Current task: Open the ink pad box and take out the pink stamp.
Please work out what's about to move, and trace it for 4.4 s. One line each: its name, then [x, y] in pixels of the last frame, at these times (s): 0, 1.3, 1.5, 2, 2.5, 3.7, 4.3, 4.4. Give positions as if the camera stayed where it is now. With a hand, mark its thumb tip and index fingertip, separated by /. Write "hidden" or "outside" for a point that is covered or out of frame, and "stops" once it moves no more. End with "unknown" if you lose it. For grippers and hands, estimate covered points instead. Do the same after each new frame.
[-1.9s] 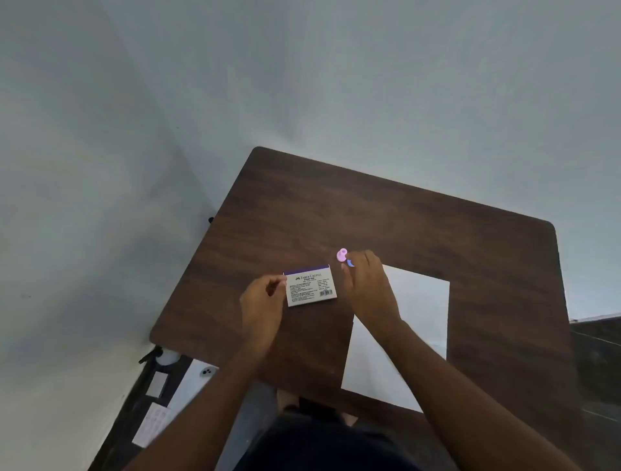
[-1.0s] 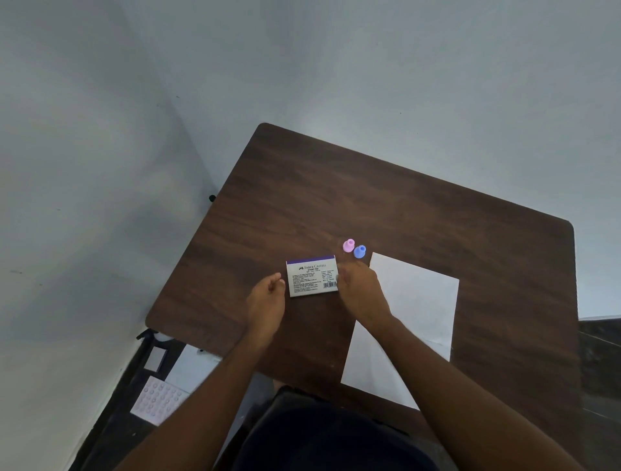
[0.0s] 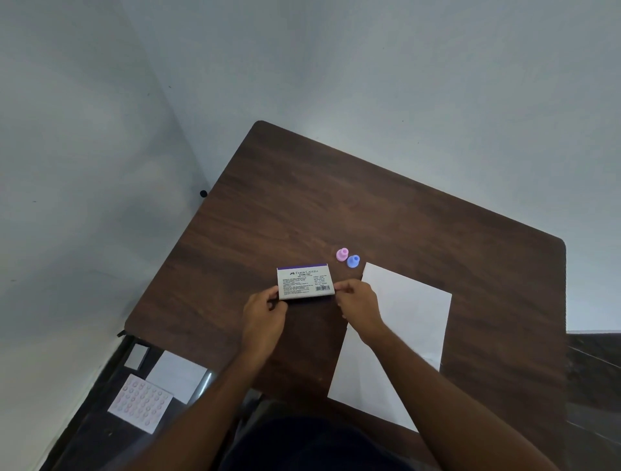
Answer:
white and purple ink pad box: [306, 284] [303, 266] stops
pink stamp: [343, 254] hidden hidden [342, 251] [342, 246] [334, 272] stops
pink stamp cap: hidden hidden hidden hidden hidden [331, 272] [317, 271] [308, 275]
left hand: [280, 302]/[281, 286] [276, 253]/[271, 244] [278, 255]/[274, 242] [291, 260]/[292, 245] [298, 264]/[300, 250] [333, 272]/[328, 262] [321, 274]/[315, 262] [313, 278]/[306, 263]
right hand: [339, 291]/[333, 290] [323, 239]/[322, 247] [327, 238]/[323, 247] [342, 250]/[346, 251] [344, 244]/[347, 256] [339, 267]/[332, 269] stops

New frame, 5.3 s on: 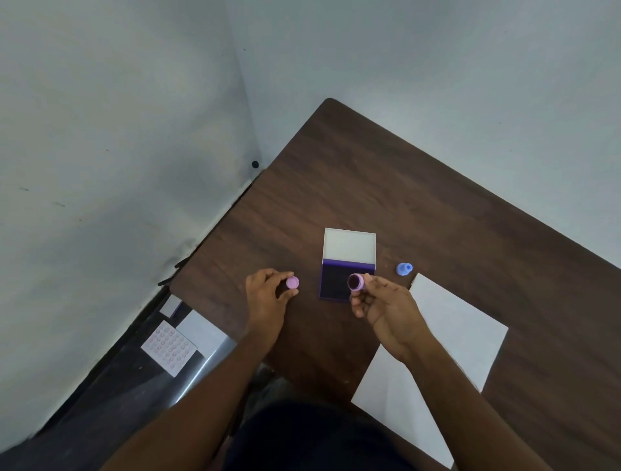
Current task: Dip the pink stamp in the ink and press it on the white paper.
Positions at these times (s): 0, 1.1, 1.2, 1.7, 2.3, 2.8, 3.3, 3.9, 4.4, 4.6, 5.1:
pink stamp: [356, 282] [367, 292] [365, 291] [363, 283] [367, 279] [361, 279] [346, 281] stops
left hand: [294, 287]/[288, 275] [363, 302]/[356, 268] [363, 304]/[357, 272] [365, 294]/[352, 269] [364, 292]/[348, 262] [333, 293]/[325, 261] [339, 299]/[329, 262] [336, 296]/[327, 258] stops
right hand: [364, 278]/[351, 275] [363, 276]/[344, 283] [361, 275]/[342, 284] [366, 282]/[351, 274] [367, 280]/[350, 267] [363, 275]/[361, 283] [345, 280]/[349, 277] [336, 288]/[341, 278] stops

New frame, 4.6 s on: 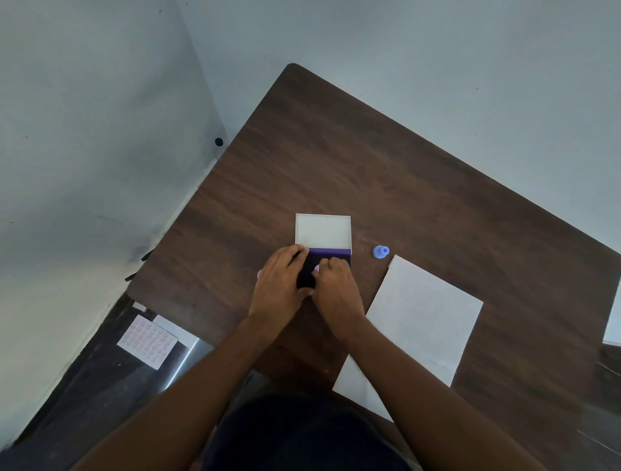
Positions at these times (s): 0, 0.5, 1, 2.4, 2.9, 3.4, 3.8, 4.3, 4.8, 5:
pink stamp: [316, 269] [317, 269] [349, 273] [414, 268] [407, 268] [403, 265] stops
left hand: [311, 286]/[301, 247] [309, 287]/[302, 248] [329, 290]/[322, 249] [401, 293]/[400, 280] unknown
right hand: [311, 281]/[316, 264] [311, 281]/[316, 264] [348, 270]/[350, 272] [410, 263]/[413, 270] [403, 264]/[407, 271] [400, 261]/[402, 270] stops

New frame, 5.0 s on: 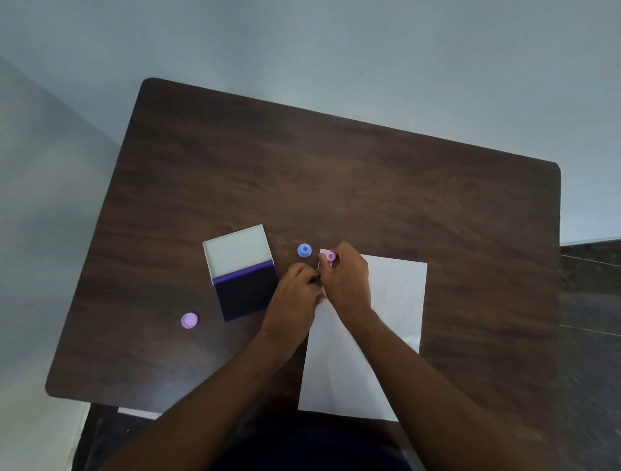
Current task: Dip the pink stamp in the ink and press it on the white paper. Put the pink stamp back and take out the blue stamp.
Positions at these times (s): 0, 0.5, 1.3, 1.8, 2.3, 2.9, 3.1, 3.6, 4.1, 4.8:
pink stamp: [330, 256] [358, 278] [326, 281] [260, 296] [223, 307] [218, 308] [214, 313] [208, 318] [206, 320] [237, 281]
pink stamp cap: [189, 320] [189, 320] [189, 320] [189, 320] [189, 320] [192, 319] [203, 319] [211, 313] [208, 317] [233, 280]
left hand: [327, 301]/[313, 282] [322, 284]/[323, 268] [277, 293]/[271, 280] [204, 326]/[206, 313] [186, 333]/[170, 316] [192, 324]/[186, 311] [205, 327]/[194, 309] [206, 326]/[197, 307] [213, 330]/[202, 314] [235, 297]/[224, 271]
right hand: [321, 253]/[330, 261] [351, 270]/[353, 278] [328, 276]/[328, 274] [269, 292]/[264, 286] [230, 301]/[229, 295] [225, 301]/[224, 297] [221, 306]/[220, 303] [213, 314]/[212, 307] [211, 315]/[209, 311] [235, 275]/[246, 273]

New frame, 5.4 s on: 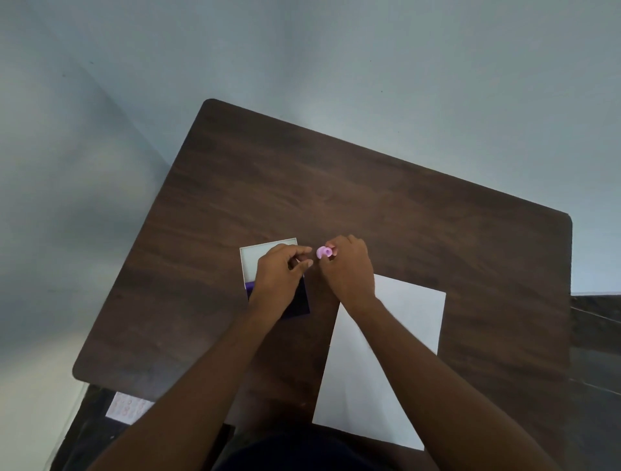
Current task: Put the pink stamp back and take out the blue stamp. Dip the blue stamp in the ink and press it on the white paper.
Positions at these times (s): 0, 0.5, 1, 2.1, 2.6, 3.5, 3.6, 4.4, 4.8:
blue stamp: [333, 266] [333, 266] [335, 265] [344, 274] [342, 272] [264, 300] [260, 300] [267, 300] [289, 297]
blue stamp cap: hidden hidden hidden [342, 279] [324, 273] [196, 323] [193, 326] [199, 323] [199, 323]
left hand: [309, 259]/[307, 247] [307, 265]/[305, 254] [309, 271]/[307, 260] [336, 278]/[328, 262] [324, 275]/[320, 250] [222, 318]/[212, 302] [219, 319]/[210, 304] [229, 313]/[219, 294] [294, 317]/[281, 280]
right hand: [328, 242]/[327, 256] [325, 259]/[339, 253] [331, 262]/[338, 265] [347, 272]/[338, 272] [347, 269]/[337, 268] [271, 296]/[260, 301] [267, 297]/[256, 300] [275, 299]/[262, 302] [294, 294]/[272, 288]

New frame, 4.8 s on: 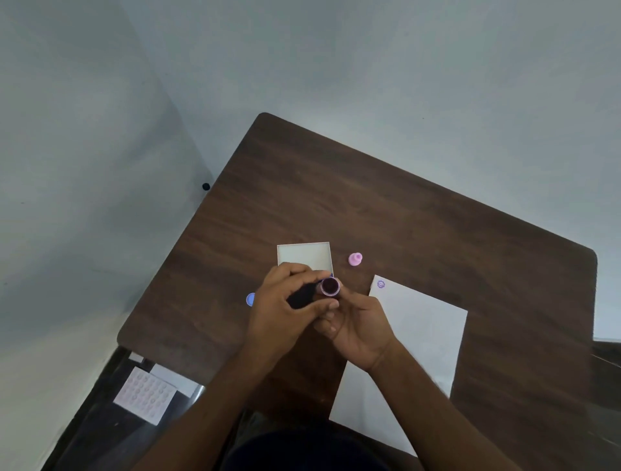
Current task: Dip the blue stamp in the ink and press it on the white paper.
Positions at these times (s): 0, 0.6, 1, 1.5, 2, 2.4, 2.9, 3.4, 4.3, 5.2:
blue stamp: [330, 286] [327, 288] [317, 292] [307, 295] [303, 296] [303, 295] [303, 295] [302, 295] [398, 294] [394, 290]
left hand: [334, 303]/[326, 270] [333, 299]/[322, 267] [302, 311]/[288, 275] [301, 316]/[282, 275] [299, 315]/[284, 276] [299, 316]/[286, 280] [300, 316]/[287, 279] [297, 319]/[287, 281] [371, 296]/[369, 275] [374, 299]/[371, 272]
right hand: [333, 286]/[312, 279] [331, 291]/[313, 281] [319, 291]/[319, 290] [300, 311]/[305, 292] [300, 310]/[305, 287] [299, 312]/[304, 290] [300, 309]/[304, 288] [298, 310]/[303, 288] [392, 292]/[398, 296] [389, 291]/[395, 293]

